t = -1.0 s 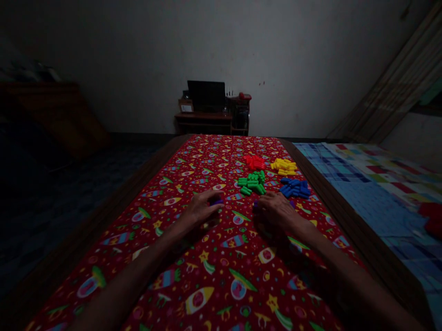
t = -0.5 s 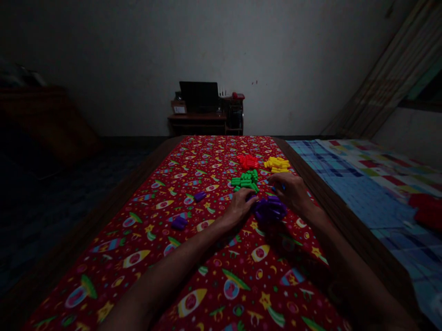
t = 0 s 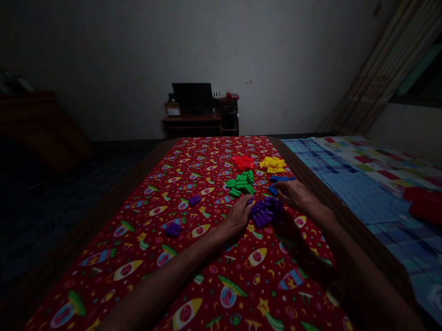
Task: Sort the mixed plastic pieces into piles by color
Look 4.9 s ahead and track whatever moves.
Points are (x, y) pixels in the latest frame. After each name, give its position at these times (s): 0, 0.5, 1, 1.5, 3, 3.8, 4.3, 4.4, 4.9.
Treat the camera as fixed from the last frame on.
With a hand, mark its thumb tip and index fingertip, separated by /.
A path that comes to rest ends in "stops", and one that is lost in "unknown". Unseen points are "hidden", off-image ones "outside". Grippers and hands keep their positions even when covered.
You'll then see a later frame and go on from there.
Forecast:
purple plastic block: (194, 200) (194, 200) (194, 200) (194, 201) (256, 203) hidden hidden hidden hidden
purple plastic block: (173, 229) (173, 229) (178, 216) (183, 205) (253, 205) hidden hidden hidden hidden
left hand: (252, 205)/(256, 196) (268, 216)/(269, 197) (190, 214)/(194, 201) (189, 208)/(188, 202) (259, 211)/(260, 200) (269, 231)/(268, 203) (239, 212)/(243, 194) (211, 199)/(213, 184) (150, 191)/(148, 188)
right hand: (278, 191)/(275, 196) (275, 213)/(264, 203) (257, 225)/(247, 222) (236, 253)/(231, 257) (284, 198)/(275, 196) (270, 202)/(265, 196) (293, 186)/(289, 178) (303, 178)/(299, 173) (301, 168)/(298, 169)

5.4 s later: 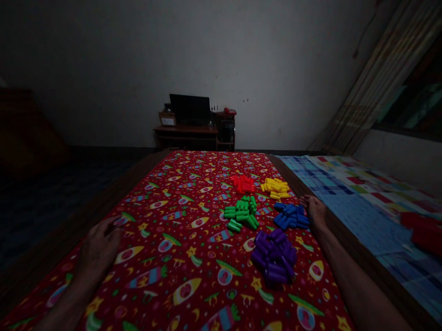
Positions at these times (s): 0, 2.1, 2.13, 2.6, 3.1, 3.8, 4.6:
bunch of purple blocks: (274, 256) (273, 258) (272, 258) (268, 263) (272, 262) (222, 271) (215, 218)
bunch of blue blocks: (291, 217) (265, 213) (263, 213) (235, 219) (247, 220) (206, 208) (210, 202)
bunch of green blocks: (242, 213) (240, 215) (239, 215) (223, 238) (226, 238) (196, 230) (171, 225)
bunch of red blocks: (243, 185) (224, 186) (222, 187) (175, 218) (168, 222) (152, 232) (142, 226)
bunch of yellow blocks: (276, 188) (241, 186) (239, 186) (200, 215) (201, 216) (181, 209) (187, 199)
left hand: (121, 226)/(121, 221) (116, 226)/(124, 226) (116, 226)/(124, 226) (119, 229)/(126, 225) (132, 222)/(137, 211) (221, 281)/(227, 246) (201, 234)/(208, 224)
right hand: (308, 196)/(305, 196) (235, 167)/(232, 168) (232, 166)/(228, 170) (181, 189)/(176, 200) (289, 229)/(280, 218) (215, 206)/(211, 197) (215, 185)/(213, 192)

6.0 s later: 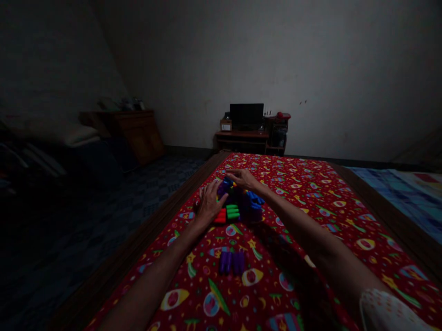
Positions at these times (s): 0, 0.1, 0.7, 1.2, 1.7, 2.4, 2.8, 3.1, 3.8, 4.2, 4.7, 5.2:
bunch of purple blocks: hidden hidden (252, 224) (247, 237) (248, 249) (262, 236) (263, 233) (262, 235) (258, 241) (257, 240) (261, 245) (265, 252)
bunch of blue blocks: (253, 200) (253, 198) hidden hidden (257, 218) (262, 214) (262, 214) (267, 211) (262, 219) (263, 218) (274, 224) (290, 228)
bunch of green blocks: (232, 211) (231, 216) (226, 219) (227, 230) (225, 226) (222, 220) (231, 212) (230, 221) (234, 220) (233, 224) (250, 227) (254, 218)
bunch of red blocks: hidden hidden hidden hidden (227, 201) (227, 201) (220, 205) (217, 207) hidden hidden (258, 204) hidden
bunch of yellow blocks: (238, 186) (238, 186) (233, 197) (241, 208) (231, 215) (233, 209) (234, 207) (231, 205) (237, 207) (234, 212) (250, 217) (271, 216)
left hand: (225, 194)/(222, 181) (223, 193)/(218, 181) (222, 183)/(224, 180) (245, 186)/(245, 190) (229, 245)/(240, 234) (245, 265)/(250, 230) (224, 211)/(226, 194) (201, 197)/(206, 191) (247, 178)/(249, 181) (215, 189)/(220, 186) (246, 195)/(252, 193) (242, 181)/(245, 178)
right hand: (227, 175)/(225, 172) (228, 170)/(227, 172) (235, 192)/(233, 198) (257, 225)/(250, 207) (266, 252)/(253, 240) (261, 280)/(245, 253) (229, 266)/(221, 259) (252, 232)/(240, 226) (280, 207)/(273, 201) (280, 207)/(272, 201) (294, 198)/(283, 201) (317, 193)/(305, 196)

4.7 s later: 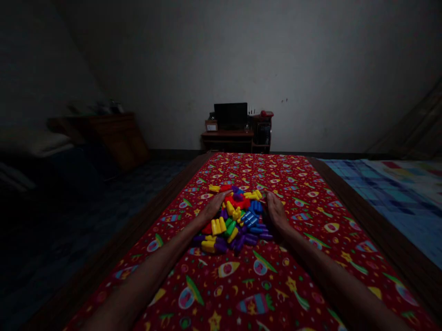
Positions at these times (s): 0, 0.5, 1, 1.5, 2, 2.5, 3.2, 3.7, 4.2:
bunch of purple blocks: (242, 240) (246, 246) (242, 250) (239, 251) (265, 240) (260, 243) (253, 234) stops
bunch of blue blocks: (254, 219) (269, 222) (271, 228) (272, 230) (289, 234) (288, 235) (283, 225) (278, 215) (279, 233)
bunch of green blocks: (231, 224) (235, 215) (240, 224) (237, 221) (252, 194) (249, 198) (249, 198) (245, 191) (250, 199)
bunch of red blocks: (236, 201) hidden hidden hidden hidden (271, 212) hidden hidden (281, 211)
bunch of yellow blocks: (231, 214) (251, 211) (256, 215) (255, 214) (266, 199) (267, 197) (267, 196) (268, 192) (264, 198)
left hand: (225, 193)/(233, 191) (221, 180)/(226, 177) (270, 189)/(275, 192) (224, 267)/(219, 222) (257, 237)/(255, 196) (202, 208)/(202, 199) (300, 259)/(304, 257) (270, 214)/(276, 207) (242, 185)/(244, 180)
right hand: (269, 193)/(261, 196) (291, 187)/(282, 191) (292, 185)/(281, 188) (293, 185)/(280, 188) (289, 185)/(277, 188) (291, 186)/(279, 187) (289, 185)/(280, 183) (272, 172)/(267, 180) (279, 186)/(270, 191)

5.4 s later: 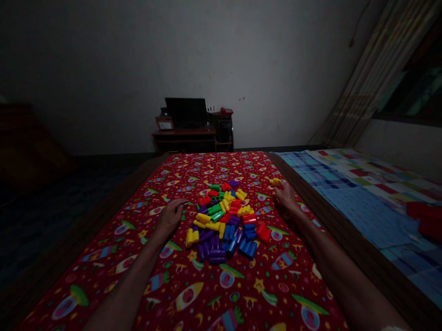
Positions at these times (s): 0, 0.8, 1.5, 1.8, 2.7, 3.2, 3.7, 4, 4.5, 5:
right hand: (273, 186)/(271, 182) (272, 187)/(269, 179) (249, 193)/(245, 191) (242, 210)/(238, 205) (246, 210)/(246, 207) (245, 190)/(243, 186) (240, 194)/(235, 191) (255, 181)/(249, 180) (241, 192)/(236, 187) (253, 182)/(247, 180)

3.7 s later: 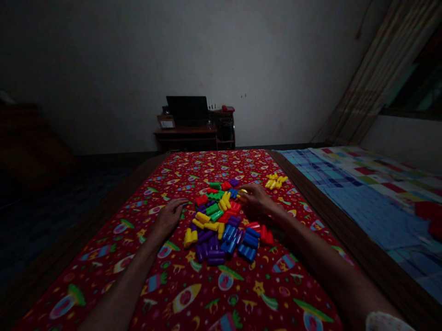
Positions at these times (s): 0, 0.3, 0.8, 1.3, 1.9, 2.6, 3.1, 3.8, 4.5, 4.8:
bunch of yellow blocks: (277, 181) (277, 181) (277, 181) (277, 181) (277, 181) (277, 181) (277, 181) (277, 181) (271, 180) (268, 180)
right hand: (241, 193)/(236, 191) (256, 180)/(251, 179) (242, 191)/(236, 186) (254, 181)/(248, 179) (247, 186)/(240, 184) (270, 177)/(268, 175) unknown

